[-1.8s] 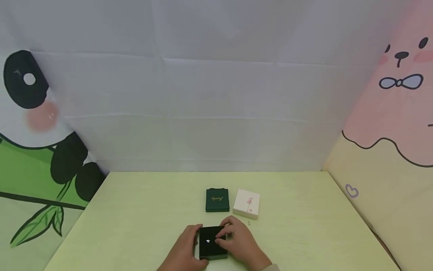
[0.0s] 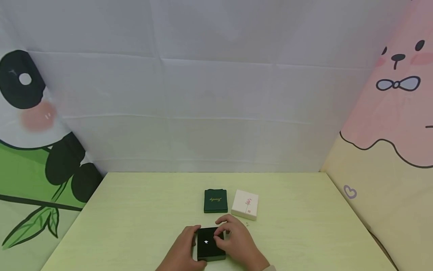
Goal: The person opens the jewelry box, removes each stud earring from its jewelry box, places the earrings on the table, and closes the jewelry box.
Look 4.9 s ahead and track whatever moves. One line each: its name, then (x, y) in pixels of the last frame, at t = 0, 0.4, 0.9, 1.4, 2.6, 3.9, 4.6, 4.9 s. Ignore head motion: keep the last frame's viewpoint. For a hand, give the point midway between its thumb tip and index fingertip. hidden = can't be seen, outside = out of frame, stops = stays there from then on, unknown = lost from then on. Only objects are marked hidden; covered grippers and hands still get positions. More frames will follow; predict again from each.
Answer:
small silver stud earring: (214, 236) (216, 234) (224, 220) (219, 212) hidden (224, 217) stops
right hand: (209, 236) (210, 234) (217, 220) (215, 212) (218, 216) (212, 219) (203, 232) (200, 234)

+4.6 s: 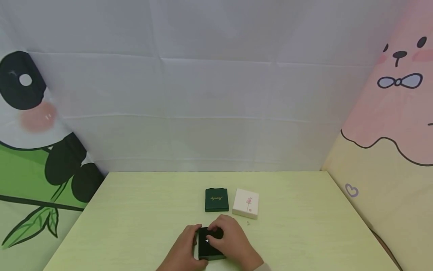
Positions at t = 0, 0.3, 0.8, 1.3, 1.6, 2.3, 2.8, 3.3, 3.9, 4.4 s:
right hand: (201, 232) (198, 234) (198, 237) (199, 240) (200, 240) (202, 242) (202, 243) (203, 243) (203, 241) (203, 239)

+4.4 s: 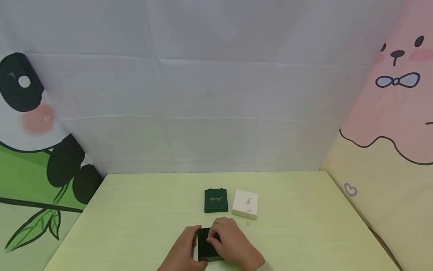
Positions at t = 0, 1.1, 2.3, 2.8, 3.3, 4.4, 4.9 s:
small silver stud earring: (208, 240) (211, 211) (213, 220) (213, 221) (213, 222) (211, 218) (211, 218)
right hand: (203, 239) (206, 211) (208, 219) (208, 220) (208, 220) (207, 194) (204, 190)

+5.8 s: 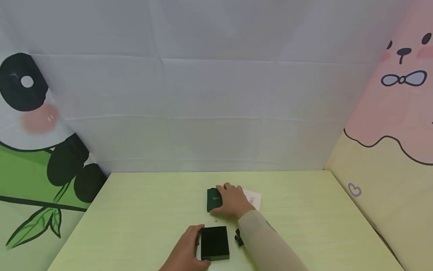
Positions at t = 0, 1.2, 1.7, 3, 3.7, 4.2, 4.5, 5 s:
green jewelry box lid with gold lettering: (216, 199) (218, 202) (221, 206) (223, 236) (225, 239) (224, 242) (225, 244) (216, 241)
right hand: (208, 198) (209, 202) (212, 206) (212, 234) (214, 238) (213, 241) (214, 246) (206, 241)

